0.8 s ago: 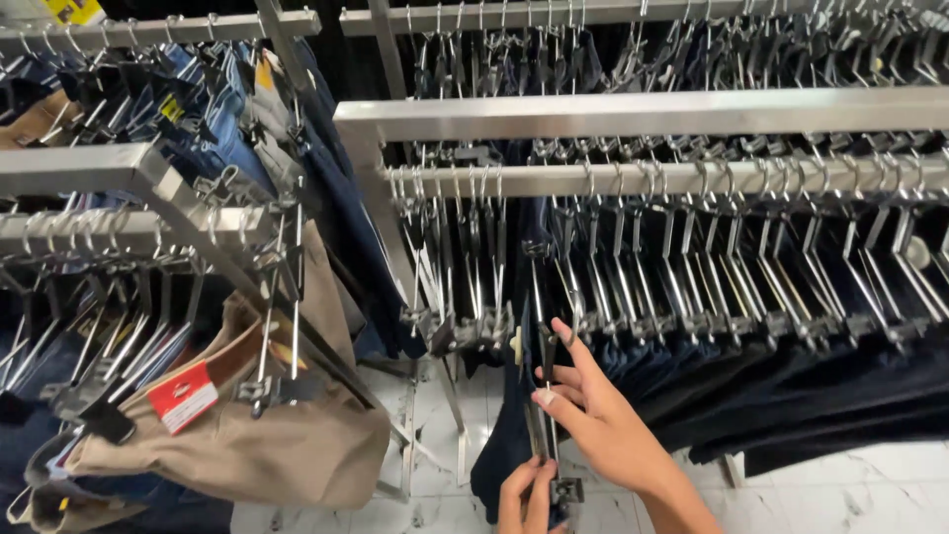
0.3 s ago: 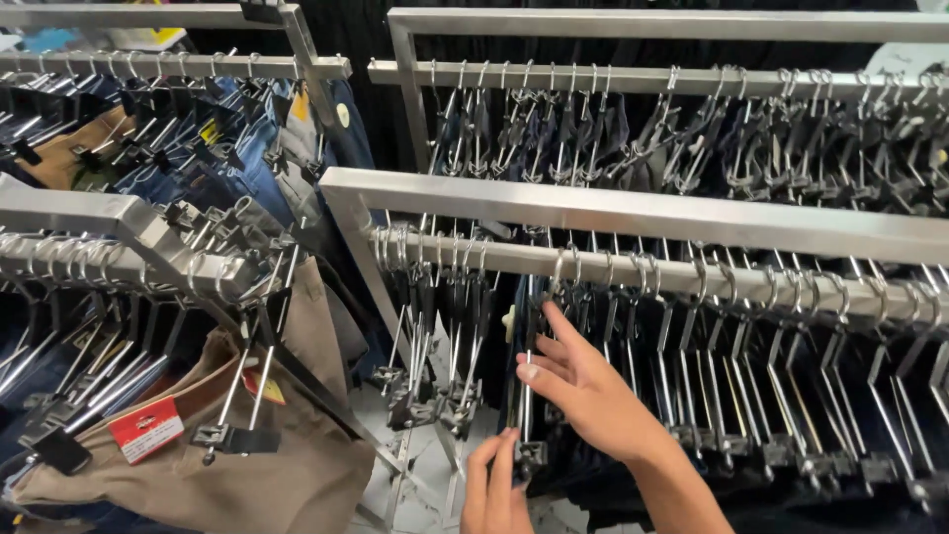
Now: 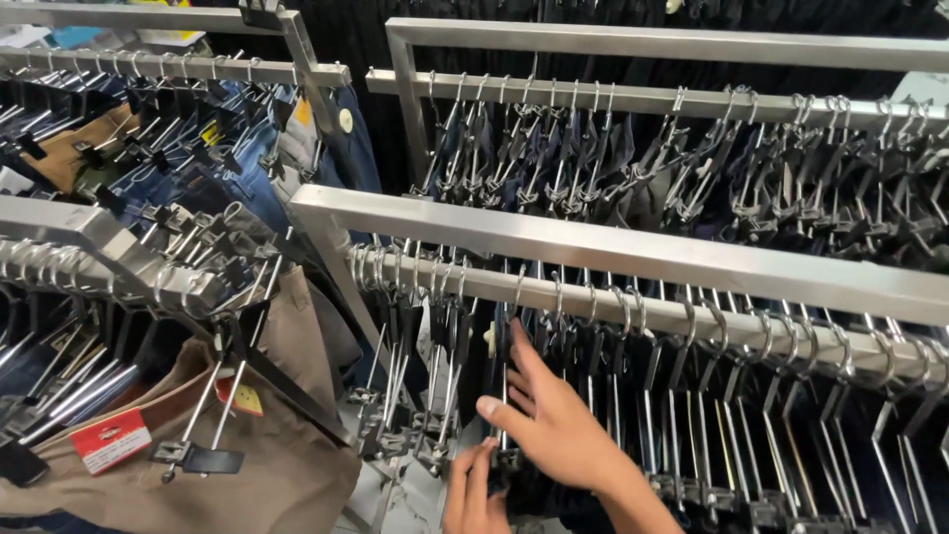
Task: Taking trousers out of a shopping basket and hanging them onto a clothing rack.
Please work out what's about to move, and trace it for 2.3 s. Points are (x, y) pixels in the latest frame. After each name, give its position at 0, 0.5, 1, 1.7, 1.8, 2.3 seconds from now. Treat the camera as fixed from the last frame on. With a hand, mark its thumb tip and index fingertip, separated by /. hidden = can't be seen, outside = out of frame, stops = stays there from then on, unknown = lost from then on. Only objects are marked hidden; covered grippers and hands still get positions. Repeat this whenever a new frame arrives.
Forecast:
dark navy trousers on a clip hanger: (503, 380) (513, 390) (512, 392) (518, 413) stops
left hand: (494, 506)/(502, 444) (498, 470)/(503, 430) (523, 484)/(513, 426) (480, 504)/(486, 480) (484, 501)/(490, 483) (510, 522)/(497, 471)
right hand: (480, 398)/(518, 317) (520, 325)/(524, 277) (531, 316)/(539, 281) (517, 503)/(530, 520) (536, 508)/(539, 529) (516, 527)/(514, 525)

